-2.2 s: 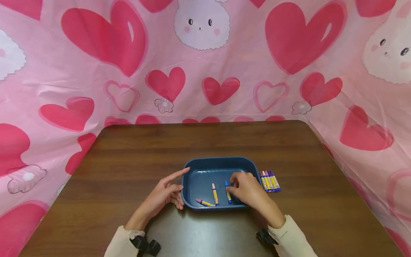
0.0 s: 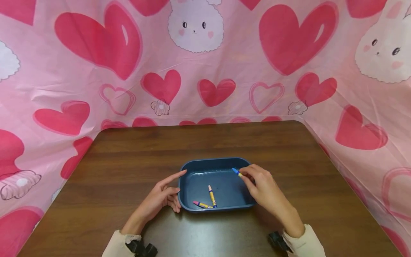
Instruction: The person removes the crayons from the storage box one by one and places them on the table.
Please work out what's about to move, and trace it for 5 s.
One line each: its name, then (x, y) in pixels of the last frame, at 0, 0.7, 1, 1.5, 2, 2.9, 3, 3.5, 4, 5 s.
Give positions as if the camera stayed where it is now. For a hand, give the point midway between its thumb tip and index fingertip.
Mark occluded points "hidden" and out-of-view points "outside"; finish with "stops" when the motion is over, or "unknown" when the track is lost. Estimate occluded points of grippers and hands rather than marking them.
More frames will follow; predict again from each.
blue crayon with yellow wrapper: (240, 175) (275, 169) (276, 174) (278, 179) stops
right hand: (240, 177) (277, 170) (278, 173) (279, 178) (278, 181) (280, 178) (281, 177) (266, 174) (218, 188) (207, 204)

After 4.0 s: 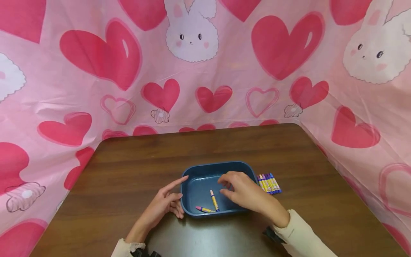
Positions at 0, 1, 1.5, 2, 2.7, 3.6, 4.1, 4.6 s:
pink crayon with yellow wrapper: (205, 210) (207, 206) (207, 205) (205, 192) (205, 186) (243, 174) (267, 169) (281, 171)
right hand: (218, 191) (208, 207) (208, 209) (204, 197) (203, 189) (244, 179) (269, 172) (282, 173)

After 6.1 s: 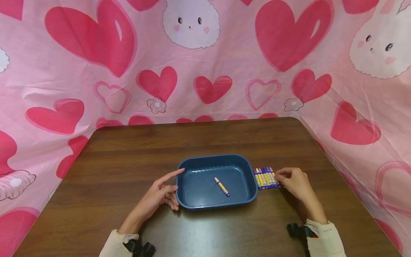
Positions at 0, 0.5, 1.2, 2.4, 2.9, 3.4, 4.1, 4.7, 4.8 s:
pale peach crayon with yellow wrapper: (222, 187) (222, 187) (222, 187) (211, 186) (209, 184) (208, 182) (249, 163) (280, 166) (282, 167)
right hand: (277, 177) (269, 170) (214, 189) (211, 188) (210, 187) (209, 185) (252, 167) (284, 170) (285, 172)

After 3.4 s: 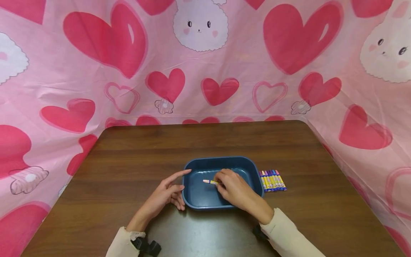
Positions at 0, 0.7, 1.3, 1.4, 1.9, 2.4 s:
pale peach crayon with yellow wrapper: (214, 183) (256, 165) (287, 168) (288, 169) (285, 176) (283, 177)
right hand: (215, 186) (259, 169) (291, 172) (292, 175) (290, 177) (288, 178)

